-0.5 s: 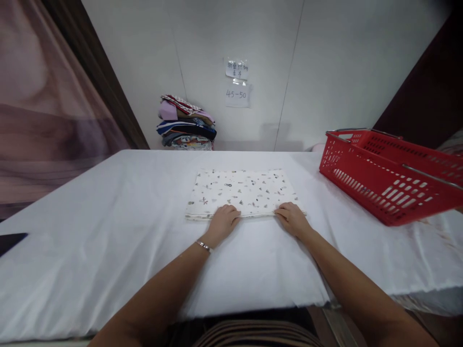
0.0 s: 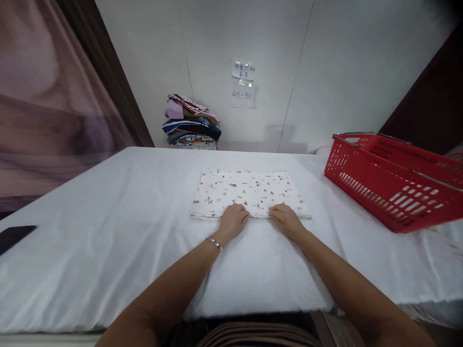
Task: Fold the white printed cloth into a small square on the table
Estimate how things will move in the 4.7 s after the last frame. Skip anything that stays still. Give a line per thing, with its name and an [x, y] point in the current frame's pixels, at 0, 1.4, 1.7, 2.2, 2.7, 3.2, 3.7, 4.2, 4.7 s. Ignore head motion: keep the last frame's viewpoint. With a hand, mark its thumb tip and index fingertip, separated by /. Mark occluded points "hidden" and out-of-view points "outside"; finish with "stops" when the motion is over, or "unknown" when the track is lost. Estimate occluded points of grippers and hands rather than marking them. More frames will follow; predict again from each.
white printed cloth: [248, 193] [248, 198] [248, 199] [249, 200] [249, 195] [241, 195] stops
left hand: [250, 215]/[249, 219] [196, 217]/[201, 219] [195, 215]/[197, 221] [200, 202]/[200, 197] [203, 183]/[199, 184] [204, 181]/[199, 181] [218, 187]/[213, 179] stops
right hand: [271, 214]/[267, 216] [232, 218]/[229, 220] [227, 220]/[224, 223] [209, 229]/[209, 213] [214, 190]/[219, 182] [216, 184]/[220, 177] [255, 174]/[260, 169] [270, 175]/[276, 170] [275, 187]/[278, 180]

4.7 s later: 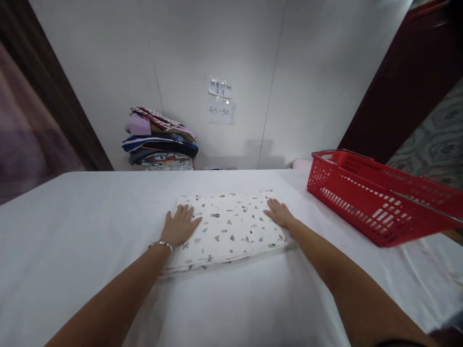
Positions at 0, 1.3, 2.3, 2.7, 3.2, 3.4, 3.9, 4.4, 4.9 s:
white printed cloth: [227, 227] [229, 227] [240, 230] [235, 230] [233, 228] stops
left hand: [199, 219]/[194, 209] [223, 262]/[222, 241] [183, 261]/[185, 251] [175, 248]/[168, 245] [175, 249]/[167, 250] [173, 248]/[166, 252] [171, 226]/[159, 223] [200, 207]/[193, 201] [200, 206]/[193, 200]
right hand: [265, 211]/[266, 202] [298, 237]/[306, 242] [301, 236]/[299, 231] [265, 238]/[262, 225] [235, 219]/[238, 207] [231, 219]/[234, 209] [220, 209]/[224, 199] [221, 205]/[225, 196] [254, 196]/[258, 190]

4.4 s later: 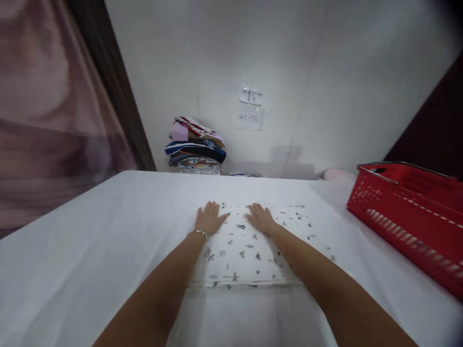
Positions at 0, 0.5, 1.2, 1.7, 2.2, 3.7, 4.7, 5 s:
white printed cloth: [258, 242] [258, 242] [258, 242] [258, 242] [270, 252] [270, 252] [270, 251] [273, 254]
left hand: [226, 214]/[220, 206] [227, 214]/[220, 205] [227, 214]/[220, 205] [223, 250]/[223, 234] [230, 283]/[230, 275] [233, 285]/[235, 281] [238, 285]/[237, 284] [229, 290]/[231, 284]
right hand: [248, 215]/[251, 205] [282, 209]/[287, 202] [285, 230]/[287, 218] [311, 256]/[307, 240] [295, 277]/[288, 272] [285, 280]/[281, 282] [285, 280]/[281, 282] [286, 288]/[278, 280]

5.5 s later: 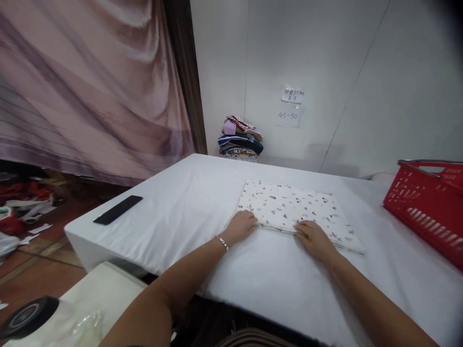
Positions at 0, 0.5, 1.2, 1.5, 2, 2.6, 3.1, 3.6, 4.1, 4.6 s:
white printed cloth: [294, 210] [294, 209] [291, 208] [287, 206] [287, 205] [310, 196] [311, 206] [320, 209] stops
left hand: [256, 225]/[255, 225] [239, 209]/[235, 209] [240, 209]/[236, 209] [243, 205]/[239, 205] [245, 201]/[241, 204] [330, 205]/[325, 202] [346, 221]/[337, 220] [322, 218]/[316, 213] [324, 232]/[323, 221] [316, 231]/[322, 224]
right hand: [297, 232]/[292, 229] [270, 232]/[269, 220] [264, 214]/[267, 205] [270, 205]/[274, 197] [280, 199]/[284, 194] [336, 188]/[313, 192] [324, 203]/[321, 205] [334, 206]/[331, 204] [338, 211]/[345, 207] [343, 219]/[351, 214]

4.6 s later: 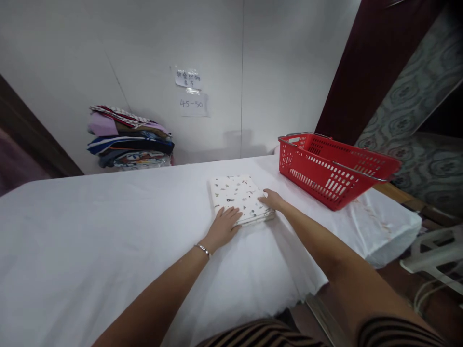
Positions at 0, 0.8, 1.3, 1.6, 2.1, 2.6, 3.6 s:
white printed cloth: [239, 199] [238, 201] [210, 222] [205, 222] [207, 221] [214, 228] [219, 234]
left hand: [239, 225]/[243, 214] [224, 212]/[216, 205] [180, 221]/[183, 209] [213, 251]/[215, 235] [221, 270]/[221, 241] [191, 292]/[208, 265] [172, 230]/[173, 232]
right hand: [258, 200]/[263, 193] [256, 204]/[262, 208] [242, 217]/[243, 220] [242, 199]/[248, 202] [246, 203]/[249, 203] [252, 220]/[258, 222] [232, 207]/[231, 198]

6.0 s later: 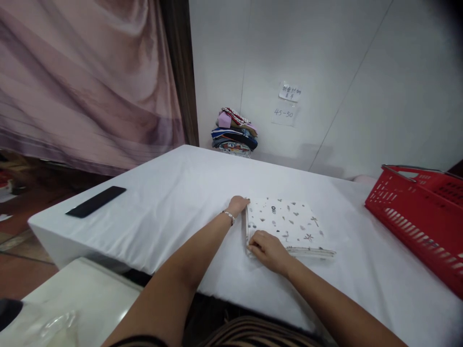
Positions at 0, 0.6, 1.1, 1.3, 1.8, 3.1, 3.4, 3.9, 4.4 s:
white printed cloth: [284, 226] [277, 225] [278, 224] [274, 204] [276, 200] stops
left hand: [249, 203]/[247, 205] [252, 198]/[242, 195] [258, 195]/[251, 194] [259, 180]/[252, 177] [300, 225]/[302, 222] [303, 224]/[304, 227] [307, 226]/[308, 229] [311, 229]/[311, 232] [311, 229]/[312, 231]
right hand: [250, 247]/[252, 250] [290, 215]/[285, 214] [304, 210]/[308, 202] [303, 199]/[312, 194] [315, 227]/[315, 224] [318, 230]/[315, 231] [318, 230]/[315, 231] [317, 230]/[314, 231] [314, 233]/[314, 230]

